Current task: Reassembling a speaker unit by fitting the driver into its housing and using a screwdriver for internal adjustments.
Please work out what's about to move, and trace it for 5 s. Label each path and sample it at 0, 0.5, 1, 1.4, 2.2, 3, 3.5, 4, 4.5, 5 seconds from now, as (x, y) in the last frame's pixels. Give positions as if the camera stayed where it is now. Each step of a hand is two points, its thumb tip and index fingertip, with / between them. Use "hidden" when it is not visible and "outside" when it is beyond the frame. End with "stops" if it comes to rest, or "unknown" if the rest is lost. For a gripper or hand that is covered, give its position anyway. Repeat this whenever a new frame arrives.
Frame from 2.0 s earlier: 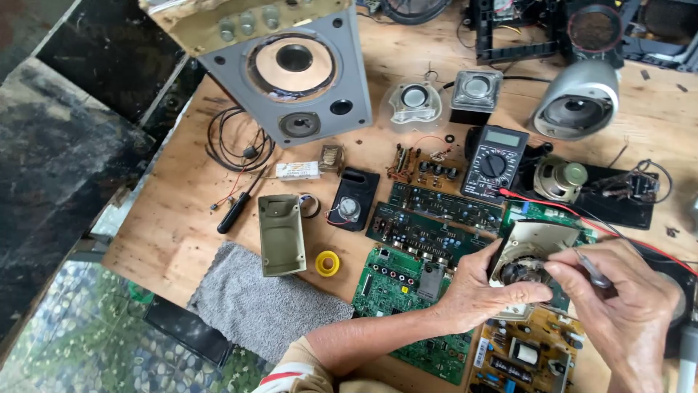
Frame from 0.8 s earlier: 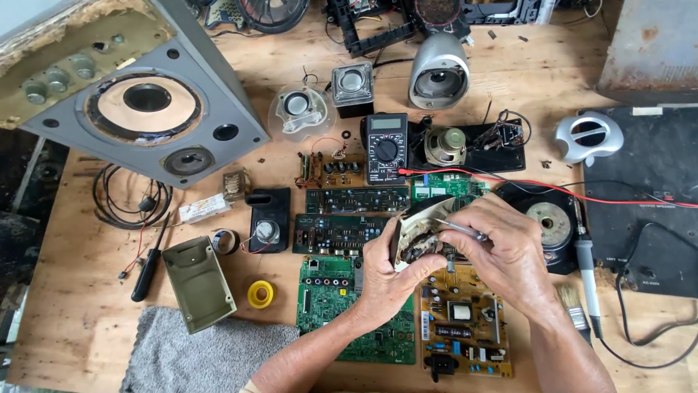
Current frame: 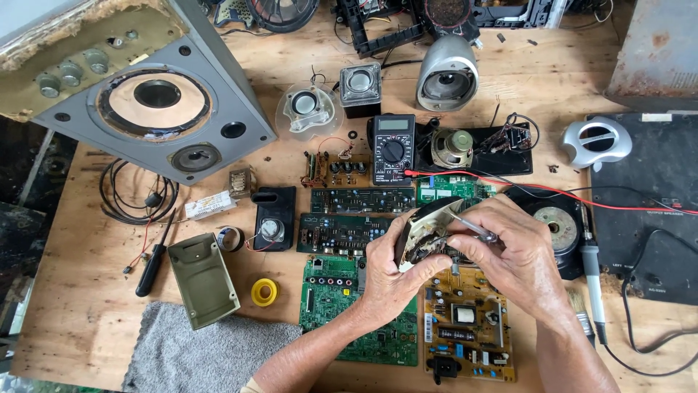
beige speaker front panel: (426, 233) (412, 236) (413, 238) (410, 237) (429, 229) (417, 229) (403, 235) stops
small round speaker driver: (429, 248) (411, 234) (413, 237) (411, 237) (427, 235) (417, 233) (404, 233) stops
slim clear-handled screwdriver: (471, 225) (504, 221) (515, 221) (480, 209) (483, 204) (469, 205) (453, 202) (445, 201) stops
left hand: (448, 263)/(430, 213) (425, 244)/(434, 227) (418, 246)/(428, 219) (415, 231)/(414, 228) (428, 248)/(428, 208) (426, 248)/(423, 216) (404, 237)/(410, 224) (394, 223)/(410, 211) (392, 225)/(408, 212) (398, 227)/(403, 218)
right hand: (449, 241)/(455, 229) (464, 235)/(470, 216) (473, 227)/(470, 199) (443, 235)/(438, 207) (444, 238)/(450, 213) (435, 236)/(437, 216) (419, 237)/(421, 224) (414, 240)/(419, 221) stops

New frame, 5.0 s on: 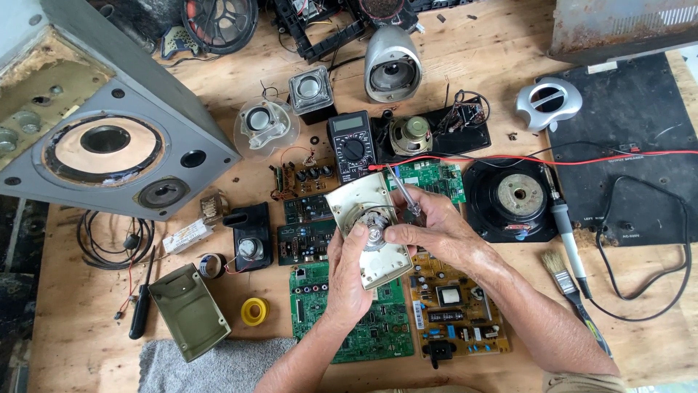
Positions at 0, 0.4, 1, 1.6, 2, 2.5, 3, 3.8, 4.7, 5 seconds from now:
beige speaker front panel: (370, 231) (368, 232) (379, 234) (378, 255) (367, 262) (373, 261) (374, 260) (371, 258) (372, 262) (379, 265)
small round speaker driver: (372, 230) (371, 231) (377, 229) (379, 253) (371, 261) (376, 261) (376, 258) (374, 259) (376, 262) (381, 264)
slim clear-handled screwdriver: (402, 189) (397, 192) (437, 178) (413, 214) (406, 229) (402, 231) (404, 230) (404, 231) (402, 234) (397, 234)
left hand: (361, 225)/(367, 214) (358, 219)/(372, 208) (345, 214)/(404, 220) (346, 239)/(396, 239) (339, 251)/(386, 245) (349, 257)/(374, 236) (346, 261)/(364, 236) (342, 262)/(367, 237) (337, 255)/(384, 242) (341, 245)/(399, 246)
right hand: (380, 233)/(382, 214) (381, 228)/(384, 208) (416, 211)/(413, 192) (398, 225)/(401, 219) (391, 239)/(391, 241) (390, 237)/(392, 240) (390, 237)/(394, 240) (391, 244)/(395, 239) stops

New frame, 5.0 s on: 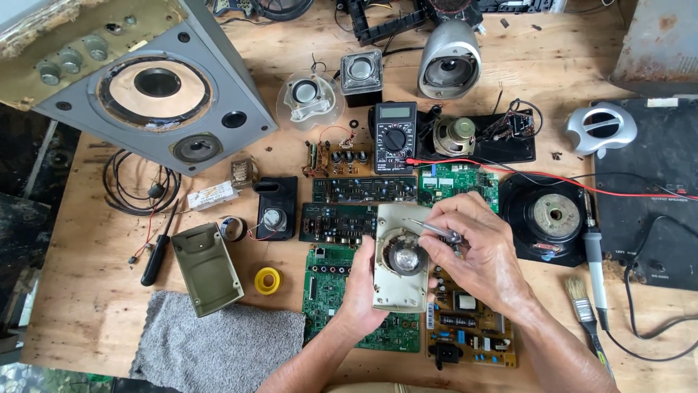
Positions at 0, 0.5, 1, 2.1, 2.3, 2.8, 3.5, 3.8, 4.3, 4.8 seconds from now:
beige speaker front panel: (402, 258) (418, 274) (418, 270) (416, 256) (416, 257) (418, 260) (413, 252) (411, 250) stops
small round speaker driver: (405, 258) (420, 269) (420, 266) (422, 253) (423, 253) (423, 254) (416, 246) (414, 244) (407, 239) (408, 240)
slim clear-handled screwdriver: (434, 229) (437, 222) (445, 219) (447, 221) (449, 226) (451, 216) (444, 211) (442, 213) (466, 197) (564, 232)
left hand: (368, 231)/(425, 243) (390, 241)/(445, 260) (394, 240)/(432, 246) (384, 238)/(425, 235) (386, 239)/(427, 235) (391, 244)/(424, 238) (389, 239)/(416, 230) (385, 240)/(410, 227) (382, 241)/(403, 228) (382, 243)/(401, 230)
right hand: (420, 239)/(427, 232) (426, 228)/(435, 225) (433, 223)/(442, 220) (437, 221)/(447, 223) (434, 227)/(446, 225) (446, 212)/(452, 218) (441, 220)/(451, 218) (440, 220)/(450, 218) (459, 214)/(468, 203) (543, 248)/(557, 253)

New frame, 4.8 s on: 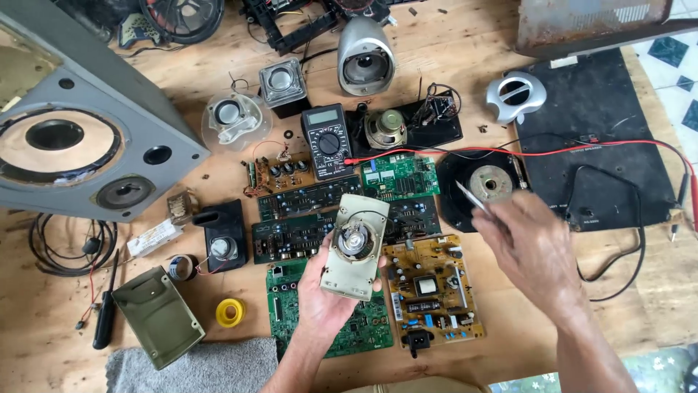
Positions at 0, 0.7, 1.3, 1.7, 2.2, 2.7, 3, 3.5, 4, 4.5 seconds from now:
beige speaker front panel: (354, 248) (355, 246) (357, 246) (357, 249) (353, 245) (351, 238) (349, 237) (346, 234) (343, 233) (338, 238)
small round speaker driver: (353, 240) (354, 239) (358, 238) (359, 242) (348, 241) (343, 239) (349, 232) (348, 224) (330, 236) (324, 242)
slim clear-handled screwdriver: (478, 204) (486, 245) (475, 244) stops
left hand: (328, 250)/(346, 231) (328, 250)/(345, 232) (330, 250)/(348, 230) (335, 254)/(347, 230) (330, 252)/(343, 226) (320, 249)/(337, 220) (314, 242)/(334, 218) (310, 242)/(331, 216) (311, 246)/(325, 218) (315, 248)/(331, 225)
right hand: (477, 218)/(490, 220) (483, 249)/(495, 250) (472, 234)/(483, 215) (373, 229)/(367, 206) (362, 216)/(365, 221) (359, 221)/(359, 230) (360, 214)/(368, 219) (361, 210)/(369, 220) (352, 220)/(358, 229) (343, 222)/(347, 236)

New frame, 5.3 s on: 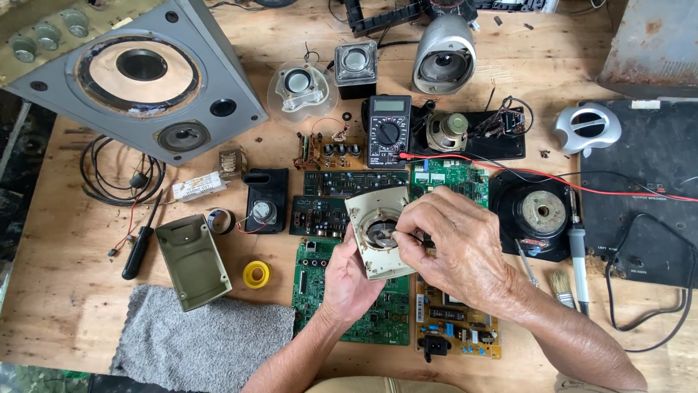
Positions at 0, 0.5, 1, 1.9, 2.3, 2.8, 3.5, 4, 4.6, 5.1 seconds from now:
left hand: (358, 239)/(370, 208) (358, 239)/(373, 211) (352, 243)/(365, 216) (350, 243)/(363, 215) (350, 242)/(366, 218) (348, 242)/(364, 218) (344, 239)/(360, 218) (347, 238)/(362, 215) (345, 241)/(356, 217) (345, 246)/(357, 219)
right hand: (401, 220)/(406, 238) (403, 235)/(400, 250) (397, 230)/(405, 244) (396, 222)/(399, 238) (395, 225)/(398, 241) (393, 226)/(386, 236) (388, 233)/(383, 234) (391, 243)/(384, 239) (381, 237)/(381, 229) (379, 234)/(381, 223)

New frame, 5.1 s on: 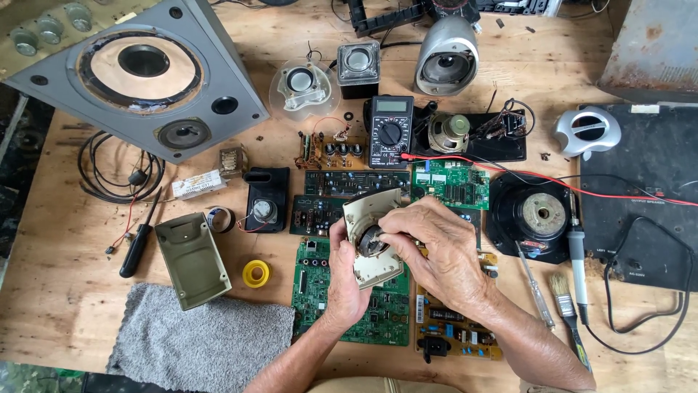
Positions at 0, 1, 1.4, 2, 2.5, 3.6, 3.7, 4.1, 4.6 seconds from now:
beige speaker front panel: (375, 238) (378, 239) (383, 242) stops
small round speaker driver: (372, 241) (376, 243) (382, 247) (386, 248) (388, 251) (385, 246) stops
left hand: (345, 247)/(357, 219) (349, 250)/(361, 219) (353, 249)/(366, 222) (359, 248)/(373, 223) (363, 250)/(377, 223) (359, 248)/(372, 222) stops
right hand: (380, 235)/(383, 224) (391, 243)/(388, 222) (392, 239)/(391, 232) (396, 239)/(398, 233) (399, 244)/(399, 237) (392, 244)/(400, 229) (391, 246)/(398, 224) (391, 249)/(397, 227) (396, 247)/(399, 229)

